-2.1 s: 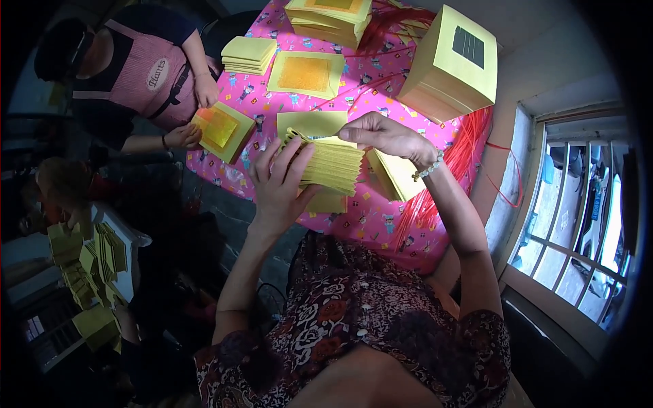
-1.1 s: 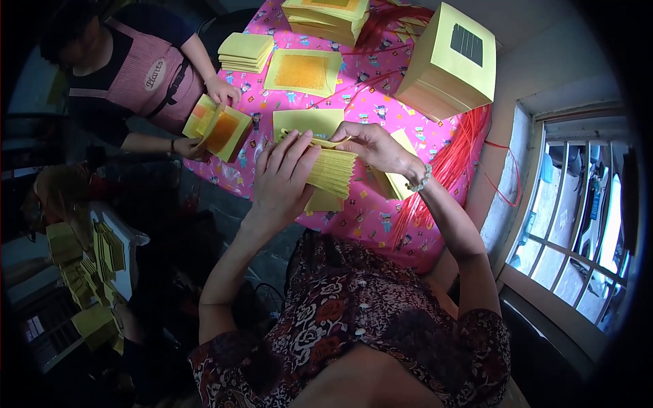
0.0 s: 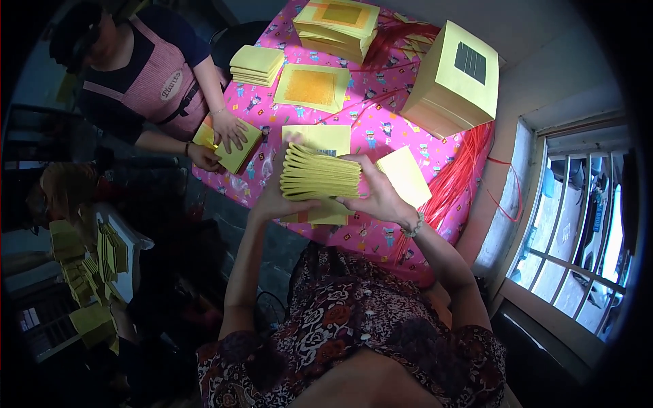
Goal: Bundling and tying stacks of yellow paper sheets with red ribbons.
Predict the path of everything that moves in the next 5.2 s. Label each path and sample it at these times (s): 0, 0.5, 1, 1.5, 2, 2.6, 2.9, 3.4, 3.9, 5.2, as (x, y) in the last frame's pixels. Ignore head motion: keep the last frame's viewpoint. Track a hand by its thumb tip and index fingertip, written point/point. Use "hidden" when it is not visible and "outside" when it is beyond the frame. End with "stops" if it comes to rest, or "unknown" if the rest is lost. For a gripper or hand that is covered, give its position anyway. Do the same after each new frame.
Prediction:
stack of folded yellow paper: (321, 174) (322, 173) (326, 174) (325, 174) (345, 159) (396, 187) (404, 182) (414, 171) (401, 175) (388, 179)
left hand: (321, 200)/(282, 134) (319, 197)/(305, 150) (320, 200)/(311, 157) (320, 199)/(310, 157) (330, 184)/(319, 139) (399, 192)/(413, 160) (416, 187)/(425, 155) (364, 182)/(361, 176) (363, 182)/(362, 183) (385, 186)/(375, 178)
right hand: (342, 200)/(343, 162) (338, 197)/(344, 155) (340, 198)/(348, 157) (337, 196)/(350, 156) (354, 188)/(368, 149) (421, 192)/(441, 134) (429, 182)/(438, 147) (437, 174)/(422, 175) (423, 176)/(412, 178) (405, 184)/(395, 183)

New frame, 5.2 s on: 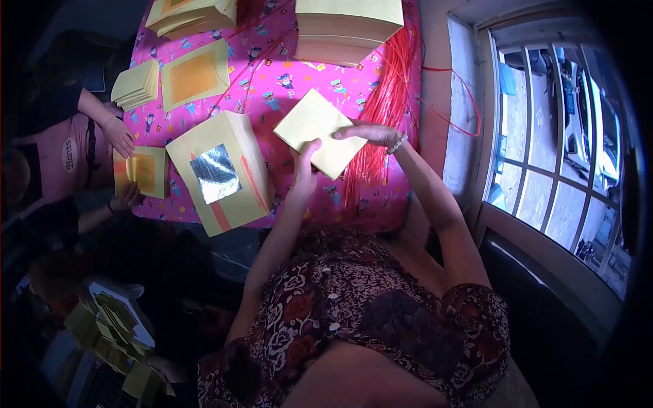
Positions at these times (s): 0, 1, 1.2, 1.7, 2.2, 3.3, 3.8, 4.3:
left hand: (318, 143)/(308, 133) (302, 128)/(302, 126) (303, 129)/(302, 126) (294, 117)/(296, 117) (299, 112)/(288, 105) (312, 69)/(319, 84) (320, 91)/(315, 110) (318, 83)/(312, 100)
right hand: (336, 136)/(329, 132) (333, 115)/(318, 121) (330, 117)/(314, 126) (324, 106)/(315, 112) (318, 105)/(316, 105) (325, 166)/(306, 165) (332, 159)/(314, 149) (331, 150)/(308, 141)

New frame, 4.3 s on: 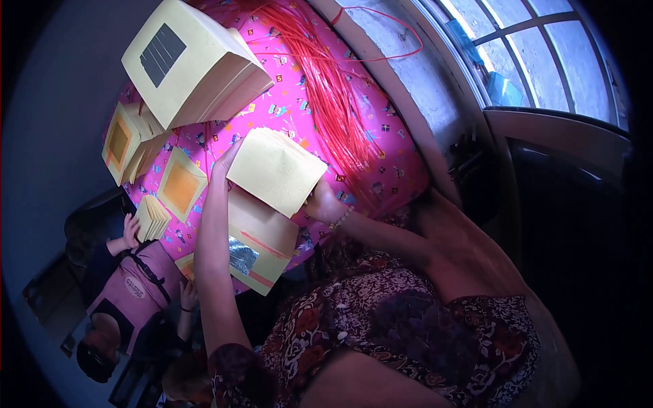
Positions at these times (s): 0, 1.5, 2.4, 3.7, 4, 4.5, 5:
red ribbon strand: hidden hidden (300, 33) (284, 28) (286, 57) (267, 25) hidden
left hand: (249, 132)/(262, 142) (265, 181)/(282, 166) (273, 215)/(270, 204) (229, 86)/(202, 63) (206, 56)/(186, 47) (225, 55)/(192, 36) (232, 52)/(200, 31)
right hand: (314, 164)/(294, 169) (299, 140)/(290, 156) (296, 40)/(297, 34) (290, 5)/outside (281, 66)/(286, 75) (262, 22)/(269, 29) outside

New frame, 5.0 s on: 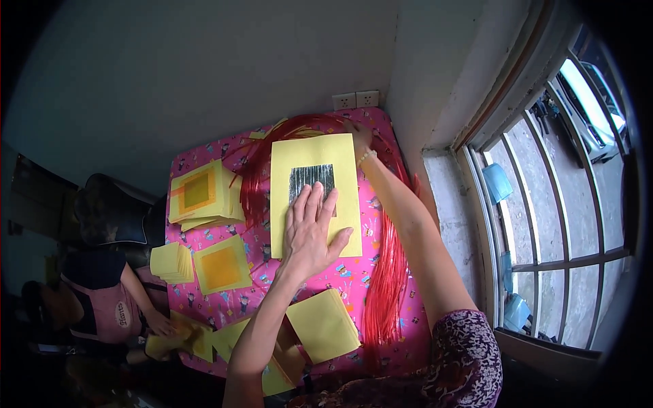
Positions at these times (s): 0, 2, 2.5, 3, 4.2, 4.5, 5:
red ribbon strand: hidden hidden hidden (294, 378) (319, 313) (318, 316) (321, 310)
left hand: (345, 230)/(329, 190) (344, 201)/(332, 170) (349, 233)/(359, 233) (216, 358)/(232, 358) (277, 328)/(272, 317) (278, 337)/(274, 327) (288, 329)/(288, 322)

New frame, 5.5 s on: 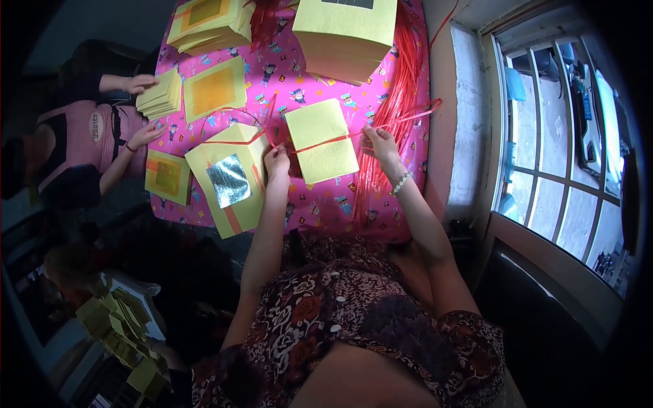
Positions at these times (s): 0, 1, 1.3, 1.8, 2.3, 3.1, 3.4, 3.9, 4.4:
stack of folded yellow paper: (321, 141) (321, 141) (321, 141) (325, 146) (338, 154) (328, 145) stops
red ribbon strand: (323, 143) (322, 156) (319, 157) (326, 156) (339, 172) (313, 131) (324, 129) (310, 131) (329, 132)
left hand: (281, 145)/(286, 144) (296, 151)/(297, 150) (293, 153)/(292, 151) (295, 145)/(301, 147) (301, 134)/(308, 132) (313, 144)/(318, 149) (325, 139)/(325, 141) (330, 148)/(332, 142) (328, 133)/(326, 132)
right hand: (367, 125)/(362, 133) (346, 136)/(349, 139) (342, 135)/(345, 139) (343, 137)/(346, 141) (357, 133)/(352, 129) (353, 134)/(351, 131) (338, 139)/(339, 132) (321, 145)/(321, 139) (338, 120)/(331, 112)

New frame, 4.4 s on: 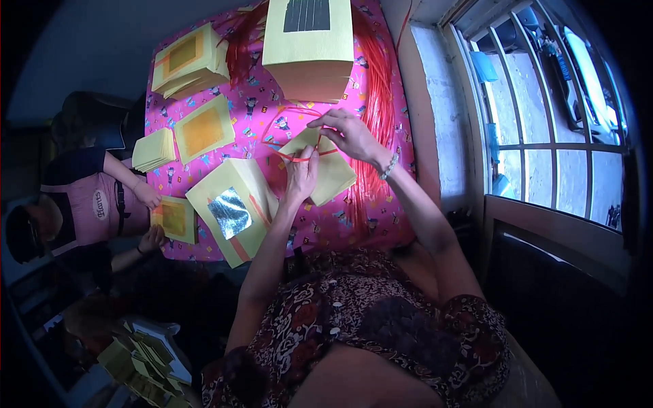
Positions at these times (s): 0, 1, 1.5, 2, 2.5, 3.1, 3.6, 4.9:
red ribbon strand: (315, 153) (318, 161) (316, 164) (314, 163) (313, 166) (310, 174) (313, 178) (322, 152)
left hand: (315, 153)/(313, 153) (305, 148)/(307, 144) (295, 140)/(297, 138) (289, 131)/(292, 132) (292, 129)/(290, 133) (305, 143)/(308, 146) (290, 139)/(297, 143) (315, 156)/(314, 153)
right hand: (321, 140)/(313, 133) (336, 197)/(337, 199) (336, 204)/(330, 211) (343, 203)/(337, 211) (344, 200)/(338, 208) (341, 196)/(335, 199) (362, 174)/(356, 178) (357, 161)/(357, 157)

